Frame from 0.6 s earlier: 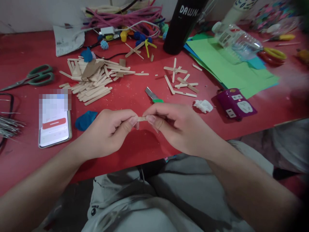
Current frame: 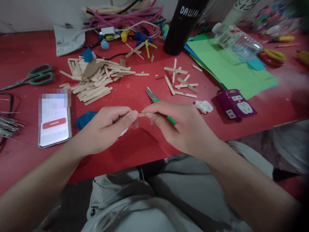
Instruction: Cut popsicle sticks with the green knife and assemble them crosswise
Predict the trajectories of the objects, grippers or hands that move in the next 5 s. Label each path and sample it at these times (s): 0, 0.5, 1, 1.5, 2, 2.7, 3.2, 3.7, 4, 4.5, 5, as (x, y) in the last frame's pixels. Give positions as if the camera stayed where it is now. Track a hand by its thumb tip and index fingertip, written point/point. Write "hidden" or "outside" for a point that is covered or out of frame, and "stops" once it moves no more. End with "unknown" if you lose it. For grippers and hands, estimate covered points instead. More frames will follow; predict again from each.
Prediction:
wooden popsicle stick: (141, 115) (136, 115) (133, 103) (128, 103) (128, 104) (129, 103) (129, 104) (129, 104) (128, 104) (131, 106) (133, 108)
green utility knife: (161, 106) (161, 106) (166, 107) (151, 117) (150, 118) (150, 118) (145, 118) (148, 118) (157, 116) (158, 118) (158, 119)
small crumpled white tissue: (123, 133) (118, 121) hidden hidden hidden hidden hidden hidden hidden (111, 110) (111, 110)
left hand: (138, 114)/(131, 129) (139, 117)/(130, 128) (126, 109)/(119, 118) (123, 108)/(118, 116) (123, 110)/(118, 117) (123, 110)/(117, 117) (122, 111)/(118, 117) (124, 110)/(117, 118) (122, 109)/(118, 117) (125, 109)/(120, 117) (125, 110)/(121, 117)
right hand: (150, 115)/(142, 122) (153, 114)/(138, 116) (167, 112)/(166, 113) (151, 117)/(159, 128) (151, 117)/(159, 128) (150, 118)/(156, 127) (149, 122)/(152, 130) (151, 120)/(156, 129) (157, 118)/(161, 127) (157, 121)/(152, 118) (156, 123)/(152, 120)

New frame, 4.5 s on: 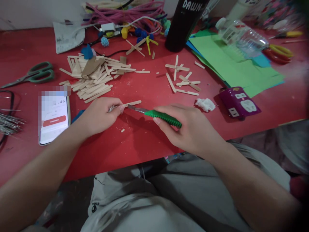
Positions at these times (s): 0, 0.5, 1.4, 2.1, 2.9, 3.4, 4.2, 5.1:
wooden popsicle stick: (131, 104) (133, 106) (133, 107) (134, 108) (133, 106) (133, 107) (134, 129) (138, 128)
green utility knife: (158, 116) (158, 117) (159, 117) (158, 118) (159, 117) (161, 119) (189, 113) (181, 84)
small crumpled white tissue: (111, 108) (111, 108) (111, 108) (112, 109) (113, 111) (114, 113) (115, 117) (119, 114)
left hand: (125, 107)/(120, 115) (125, 108)/(121, 115) (125, 108)/(122, 115) (126, 110)/(122, 116) (125, 109)/(121, 116) (125, 108)/(119, 115) (131, 119)/(121, 126) (135, 118)/(126, 117)
right hand: (157, 119)/(153, 116) (157, 122)/(153, 118) (159, 122)/(153, 118) (157, 121)/(154, 118) (159, 120)/(151, 112) (161, 123)/(153, 113) (190, 121)/(186, 108) (147, 105)/(152, 109)

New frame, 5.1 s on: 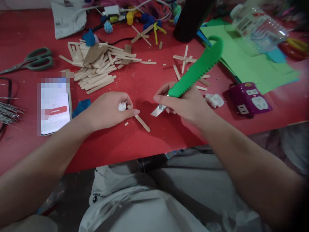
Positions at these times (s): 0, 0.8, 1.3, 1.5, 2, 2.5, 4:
green utility knife: (192, 75) (195, 86) (196, 87) (197, 87) (212, 87) (203, 96) (192, 104)
small crumpled white tissue: (123, 106) hidden hidden hidden hidden (126, 119) (123, 119)
left hand: (139, 112)/(130, 110) (139, 123)/(129, 117) (149, 126)/(131, 117) (150, 125)/(133, 115) (149, 127)/(134, 116) (140, 130)/(139, 106) (137, 131)/(138, 105)
right hand: (152, 98)/(157, 102) (151, 102)/(160, 103) (153, 92)/(162, 101) (154, 96)/(158, 98) (159, 93)/(169, 101) (159, 97)/(167, 109) (147, 108)/(152, 119)

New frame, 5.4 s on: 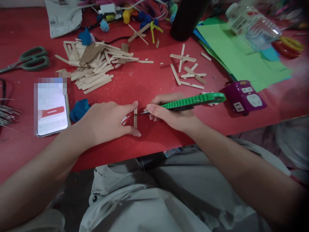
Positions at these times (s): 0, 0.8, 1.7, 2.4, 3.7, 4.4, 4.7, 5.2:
green utility knife: (186, 102) (186, 103) (188, 103) (188, 103) (192, 103) (188, 104) (191, 104) (195, 108)
right hand: (147, 106)/(152, 118) (147, 106)/(153, 118) (147, 106)/(154, 118) (148, 106)/(154, 118) (150, 105)/(156, 117) (148, 107)/(153, 118) (152, 105)/(156, 117) (156, 112)/(160, 107)

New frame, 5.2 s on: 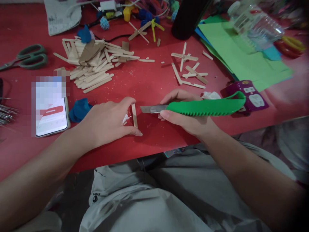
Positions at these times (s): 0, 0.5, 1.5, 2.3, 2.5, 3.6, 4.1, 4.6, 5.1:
green utility knife: (198, 108) (190, 111) (187, 111) (190, 109) (191, 109) (192, 108) (191, 110) (193, 107) (190, 110)
right hand: (158, 112)/(161, 107) (158, 125)/(154, 116) (156, 122)/(153, 114) (158, 118)/(156, 111) (157, 121)/(156, 115) (159, 115)/(158, 107) (157, 121)/(156, 114) (159, 117)/(158, 110) (157, 121)/(156, 113)

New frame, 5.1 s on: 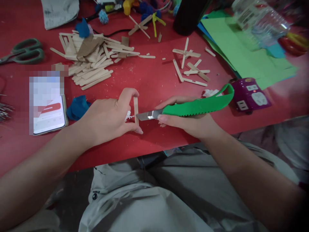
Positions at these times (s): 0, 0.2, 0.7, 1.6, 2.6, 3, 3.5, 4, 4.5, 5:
green utility knife: (191, 108) (193, 106) (203, 97) (192, 107) stops
right hand: (157, 119)/(156, 111) (158, 115)/(157, 107) (165, 104)/(165, 105) (156, 116)/(156, 110) stops

